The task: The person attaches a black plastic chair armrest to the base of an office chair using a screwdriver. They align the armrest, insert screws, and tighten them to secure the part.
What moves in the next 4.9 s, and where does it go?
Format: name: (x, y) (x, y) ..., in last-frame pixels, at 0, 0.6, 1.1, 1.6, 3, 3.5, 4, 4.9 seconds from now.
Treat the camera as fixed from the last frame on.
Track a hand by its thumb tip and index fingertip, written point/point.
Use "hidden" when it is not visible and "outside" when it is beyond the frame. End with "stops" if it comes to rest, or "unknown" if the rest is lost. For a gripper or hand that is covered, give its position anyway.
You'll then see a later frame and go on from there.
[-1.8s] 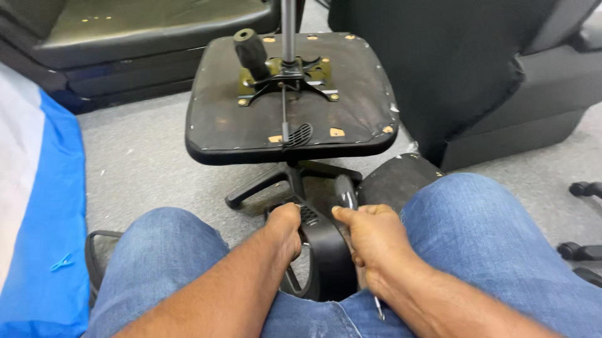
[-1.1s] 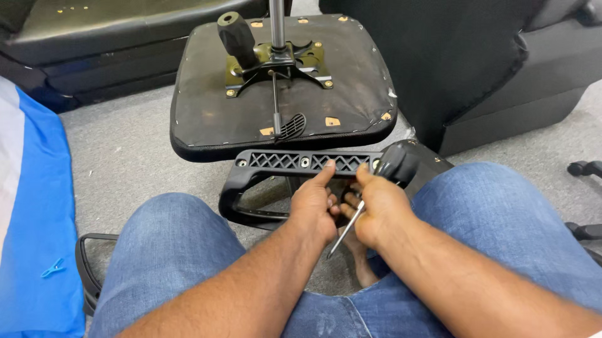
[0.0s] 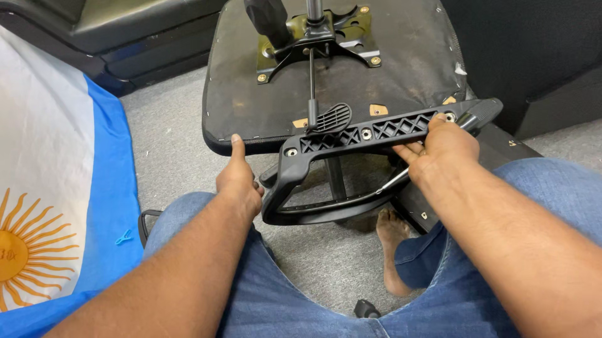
black plastic armrest: (367, 143) (361, 148) (371, 145) (361, 140) (361, 139) (358, 140) (364, 138) (364, 129)
black-handled screwdriver: (437, 150) (391, 164) (375, 147) (365, 147) (381, 150) (366, 152) (384, 142) (374, 143)
left hand: (235, 134)/(253, 165) (288, 146)/(292, 166) (289, 146)/(297, 170) (279, 130)/(279, 160) (231, 124)/(231, 147) (233, 124)/(233, 148) (234, 126)/(240, 149) (302, 134)/(291, 176)
right hand: (440, 115)/(432, 118) (385, 125)/(379, 145) (355, 114)/(366, 139) (355, 108)/(347, 133) (355, 127)/(355, 137) (363, 88)/(353, 123) (377, 102)/(363, 126) (375, 91)/(357, 125)

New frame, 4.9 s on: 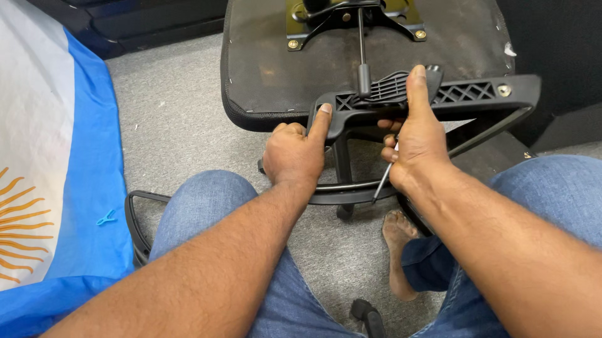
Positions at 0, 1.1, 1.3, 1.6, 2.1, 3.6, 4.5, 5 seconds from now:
black plastic armrest: (400, 111) (404, 117) (397, 116) (393, 117) (429, 114) (418, 135) (413, 136) (425, 136)
black-handled screwdriver: (408, 127) (425, 128) (420, 129) (420, 127) (434, 124) (419, 141) (414, 151) (424, 148)
black office chair seat with metal mechanism: (367, 38) (367, 38) (367, 38) (365, 45) (378, 44) (370, 47) (356, 50) (356, 50)
left hand: (329, 110)/(311, 154) (336, 107)/(303, 131) (304, 93)/(281, 132) (226, 80)/(245, 116) (286, 104)/(296, 124) (284, 97)/(220, 81) (354, 144)/(322, 148) (381, 183)/(358, 108)
right hand: (421, 69)/(391, 106) (418, 89)/(397, 109) (412, 87)/(395, 106) (413, 85)/(395, 103) (428, 91)/(412, 106) (403, 102)/(401, 123) (395, 109)/(395, 130) (405, 116)/(403, 126)

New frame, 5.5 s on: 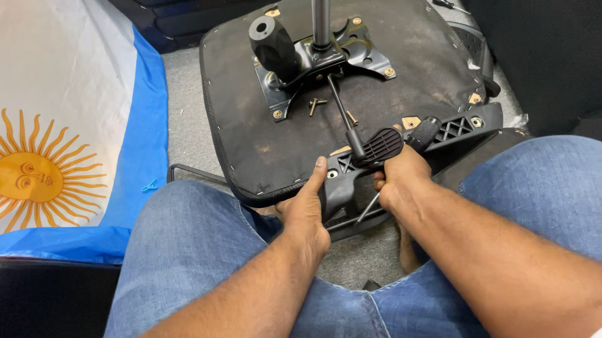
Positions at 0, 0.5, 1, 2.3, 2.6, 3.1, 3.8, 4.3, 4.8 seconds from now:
black plastic armrest: (395, 161) (388, 153) (399, 147) (393, 151) (392, 149) (397, 146) (391, 137) (413, 132) (415, 138)
black-handled screwdriver: (403, 164) (390, 168) (414, 154) (386, 158) (387, 159) (404, 153) (397, 148) (403, 141) (405, 142)
left hand: (322, 161)/(288, 185) (327, 153)/(291, 181) (321, 151)/(289, 186) (322, 152)/(289, 170) (322, 153)/(300, 174) (331, 153)/(308, 180) (315, 132)/(332, 171) (371, 163)/(334, 159) (368, 178)/(341, 186)
right hand: (395, 125)/(383, 148) (412, 117)/(384, 145) (405, 114)/(390, 142) (408, 127)/(373, 137) (405, 121)/(378, 132) (411, 111)/(391, 128) (406, 108)/(381, 130) (404, 108)/(368, 123) (405, 110)/(372, 116)

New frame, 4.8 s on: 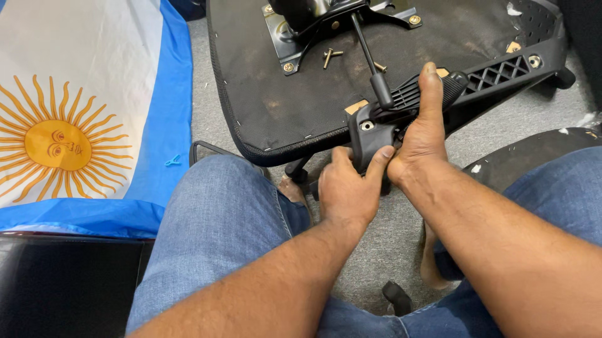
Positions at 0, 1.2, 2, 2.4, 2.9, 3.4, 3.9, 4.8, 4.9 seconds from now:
black plastic armrest: (447, 103) (424, 94) (413, 94) (423, 97) (437, 89) (426, 82) (431, 88) (401, 129) (404, 127)
black-handled screwdriver: (435, 109) (407, 118) (409, 128) (428, 120) (443, 109) (454, 86) (446, 99) (413, 151) (416, 143)
black office chair seat with metal mechanism: (357, 39) (357, 39) (349, 38) (358, 40) (356, 47) (347, 62) (356, 40) (364, 40) (370, 38)
left hand: (389, 152)/(359, 161) (364, 124)/(320, 152) (281, 117)/(286, 154) (262, 118)/(266, 150) (244, 78)/(252, 97) (241, 76)/(234, 84) (240, 74)/(219, 95) (270, 119)/(251, 174) (252, 94)/(226, 142)
right hand: (435, 67)/(397, 80) (417, 69)/(388, 94) (398, 85)/(393, 109) (432, 74)/(413, 93) (438, 65)/(418, 79) (430, 48)/(411, 57) (423, 57)/(414, 72) (438, 102)/(398, 135) (441, 90)/(399, 116)

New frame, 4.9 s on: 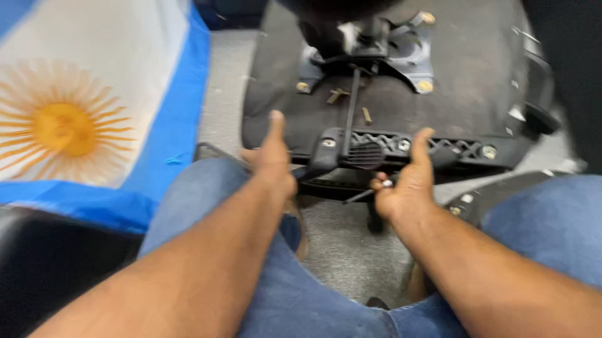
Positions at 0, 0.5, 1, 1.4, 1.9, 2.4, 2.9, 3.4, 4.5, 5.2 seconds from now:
black plastic armrest: (404, 156) (410, 138) (404, 122) (424, 105) (412, 97) (401, 115) (409, 120) (412, 120) (412, 131) (402, 126)
black-handled screwdriver: (414, 171) (441, 151) (460, 123) (480, 107) (469, 100) (449, 113) (456, 124) (461, 128) (462, 138) (468, 134)
black office chair seat with metal mechanism: (381, 77) (373, 74) (357, 68) (362, 52) (371, 60) (356, 66) (365, 62) (366, 65) (363, 66) (359, 65)
brass screw: (334, 96) (334, 96) (334, 96) (334, 96) (334, 96) (334, 96) (334, 96) (334, 96) (334, 96) (300, 115)
left hand: (277, 114)/(244, 153) (280, 131)/(262, 138) (263, 96)/(259, 100) (278, 61)/(267, 65) (263, 61)/(263, 68) (266, 86)/(261, 94) (276, 94)/(262, 110) (278, 100)/(267, 117) (269, 89)/(254, 109) (304, 118)/(299, 99)
right hand: (438, 128)/(401, 146) (434, 105)/(418, 107) (445, 86)/(434, 88) (463, 71)/(443, 69) (452, 67)/(433, 67) (438, 76)/(426, 82) (434, 92)/(420, 97) (448, 82)/(434, 105) (458, 94)/(441, 108) (471, 86)/(442, 115)

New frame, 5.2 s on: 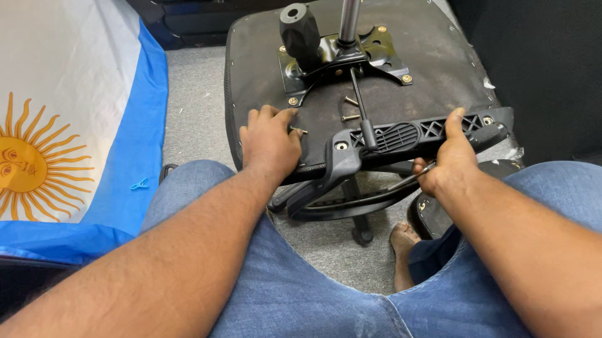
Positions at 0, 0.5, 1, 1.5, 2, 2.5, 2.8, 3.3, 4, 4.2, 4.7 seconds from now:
black plastic armrest: (404, 146) (385, 162) (356, 145) (327, 148) (319, 142) (347, 143) (347, 143) (347, 143) (347, 143) (319, 139) (308, 151)
black-handled screwdriver: (456, 154) (412, 181) (368, 178) (402, 131) (414, 135) (409, 135) (415, 133) (427, 130) (418, 133) (400, 147) (398, 164)
black office chair seat with metal mechanism: (356, 83) (359, 90) (377, 80) (365, 78) stops
brass screw: (299, 131) (301, 115) (334, 119) (382, 124) (407, 134) (412, 127) (430, 121) (452, 113) (437, 133) (392, 160) hidden
left hand: (298, 132)/(292, 112) (280, 116)/(280, 114) (293, 99)/(289, 98) (362, 122)/(370, 122) (345, 142)/(329, 140) (349, 116)/(332, 93) (357, 117)/(309, 93) (349, 114)/(324, 88) (322, 126)/(300, 114) (337, 152)/(334, 165) (347, 160)/(354, 172)
right hand: (460, 109)/(432, 135) (425, 143)/(392, 164) (354, 153)/(337, 172) (362, 139)/(364, 119) (380, 135)/(387, 129) (378, 132)/(384, 129) (386, 131)/(390, 129) (399, 127)/(404, 126) (390, 134)/(391, 132) (376, 157)/(374, 154) (372, 177)/(380, 172)

